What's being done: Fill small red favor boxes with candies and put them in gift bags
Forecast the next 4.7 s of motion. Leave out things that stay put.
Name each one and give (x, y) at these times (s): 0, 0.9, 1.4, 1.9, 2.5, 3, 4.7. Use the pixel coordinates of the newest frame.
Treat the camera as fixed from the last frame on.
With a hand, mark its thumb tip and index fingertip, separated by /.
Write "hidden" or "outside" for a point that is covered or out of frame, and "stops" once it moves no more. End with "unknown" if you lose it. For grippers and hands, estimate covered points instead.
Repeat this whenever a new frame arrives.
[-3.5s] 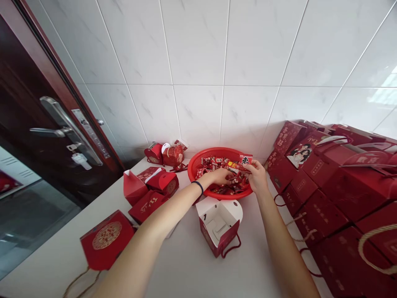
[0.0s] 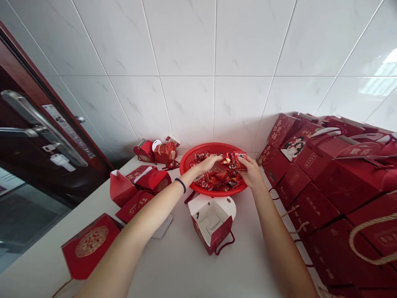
red favor box with cord handle: (212, 225) (212, 225) (214, 226) (215, 227) (215, 229) (215, 235) (216, 233)
handful of red and white wrapped candies: (238, 161) (239, 160) (229, 171) (216, 192) (216, 194) (212, 211) (217, 234)
small red wrapped candy: hidden (212, 164) (203, 228) (203, 228) (203, 228) (203, 228) hidden
left hand: (225, 160)/(224, 168) (221, 168)/(217, 167) (206, 216)/(212, 205) (198, 230)/(206, 205) (197, 235)/(207, 209) (195, 238)/(204, 217) (200, 242)/(201, 224)
right hand: (237, 157)/(237, 155) (240, 155)/(239, 154) (227, 172)/(223, 170) (211, 199)/(216, 201) (214, 201)/(213, 202) (209, 215)/(203, 209) (218, 224)/(221, 233)

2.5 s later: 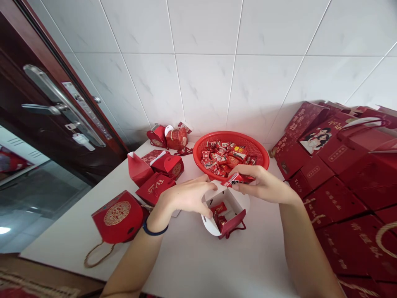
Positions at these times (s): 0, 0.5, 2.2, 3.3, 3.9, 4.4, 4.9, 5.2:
handful of red and white wrapped candies: (233, 180) (229, 195) (228, 217) (227, 215) hidden hidden hidden hidden
left hand: (211, 216)/(220, 194) (209, 219)/(216, 201) (214, 222)/(215, 207) (214, 221)/(215, 205) (225, 234)/(226, 216) (226, 212)/(227, 199) (229, 214)/(229, 206) (228, 213)/(218, 200)
right hand: (232, 186)/(229, 186) (226, 199)/(219, 193) (230, 208)/(232, 217) (233, 220)/(227, 217) (240, 204)/(244, 179) (241, 209)/(235, 209) (244, 207)/(241, 199) (243, 204)/(239, 199)

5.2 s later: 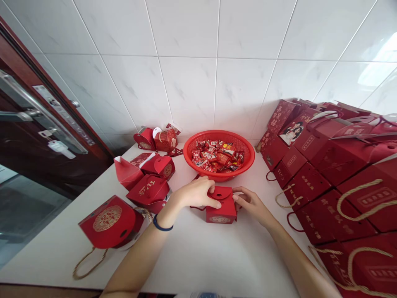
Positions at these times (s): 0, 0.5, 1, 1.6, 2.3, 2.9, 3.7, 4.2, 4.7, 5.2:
red favor box with cord handle: (221, 204) (222, 206) (234, 212) (239, 214) (237, 208) (239, 213) (240, 212) (241, 216) stops
left hand: (219, 206)/(210, 196) (220, 205)/(214, 192) (242, 198)/(242, 180) (241, 211)/(232, 182) (242, 209)/(238, 188) outside/(286, 277) outside outside stops
right hand: (233, 196)/(230, 193) (244, 192)/(242, 186) (233, 196)/(236, 188) (242, 201)/(241, 201) (241, 196)/(240, 196) (246, 199)/(247, 195) (246, 202)/(246, 199) (246, 205)/(245, 203) (245, 208)/(245, 207) (244, 208)/(243, 207)

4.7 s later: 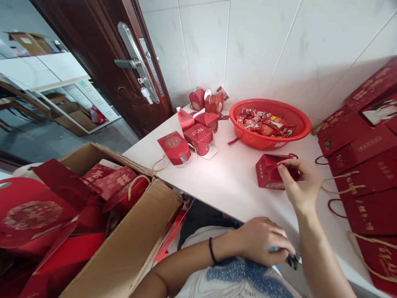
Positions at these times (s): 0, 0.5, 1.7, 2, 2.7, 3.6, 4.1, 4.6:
red favor box with cord handle: (273, 172) (272, 168) (302, 129) (323, 110) hidden (377, 37) (377, 38) (327, 82)
red plastic candy basket: (270, 123) (270, 123) (270, 123) (270, 123) (270, 123) (270, 123) (270, 123) (260, 116)
left hand: (287, 252)/(292, 254) (285, 252)/(291, 255) (247, 176)/(247, 177) (254, 167)/(248, 172) (274, 119)/(278, 133) (318, 124)/(305, 110) (259, 127)/(256, 134) (251, 126)/(248, 128)
right hand: (281, 164)/(280, 165) (280, 164)/(278, 164) (291, 152)/(286, 151) (305, 145)/(300, 148) (392, 17)/(377, 49) (374, 57)/(365, 76) (392, 36)/(395, 41) (336, 76)/(336, 80)

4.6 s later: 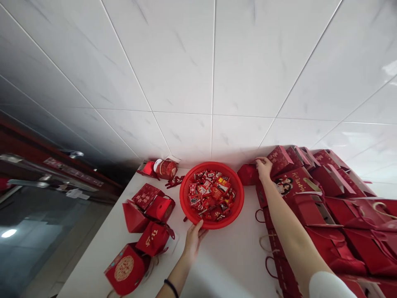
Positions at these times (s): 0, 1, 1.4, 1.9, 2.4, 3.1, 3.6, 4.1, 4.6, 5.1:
red favor box with cord handle: (161, 208) (161, 208) (161, 208) (161, 208) (162, 208) (185, 246) (198, 251) (195, 256) (205, 249) (205, 250)
left hand: (204, 220)/(202, 221) (195, 221)/(192, 220) (195, 220)/(192, 219) (196, 217)/(194, 219) (163, 216)/(166, 213) (171, 235)/(179, 235) (186, 258)/(199, 235) (181, 267)/(191, 234) (188, 248)/(193, 229) (191, 223)/(198, 219)
right hand: (254, 159)/(255, 160) (240, 177)/(250, 174) (243, 175)/(252, 173) (241, 174)/(252, 172) (241, 185)/(248, 178) (210, 238)/(213, 229) (214, 262)/(200, 250) (207, 265)/(204, 242) (220, 224)/(217, 220) (207, 208)/(211, 205)

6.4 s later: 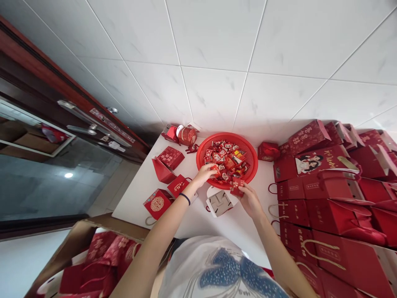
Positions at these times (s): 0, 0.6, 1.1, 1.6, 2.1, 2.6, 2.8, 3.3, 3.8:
handful of red wrapped candies: (238, 188) (243, 188) (239, 189) (240, 191) (243, 190) (248, 189) (249, 190) (236, 189) (242, 193)
left hand: (219, 169)/(219, 168) (221, 180)/(226, 178) (222, 182)/(224, 179) (225, 180)/(224, 182) (222, 169)/(223, 173) (229, 177)/(234, 175) (230, 180)/(232, 179) (233, 179)/(235, 179) (225, 183)/(231, 174)
right hand: (238, 187)/(236, 183) (247, 184)/(242, 181) (243, 184)/(240, 181) (235, 189)/(239, 185) (242, 185)/(243, 184) (249, 186)/(250, 185) (249, 187)/(250, 186) (239, 184)/(239, 184) (244, 187)/(242, 187)

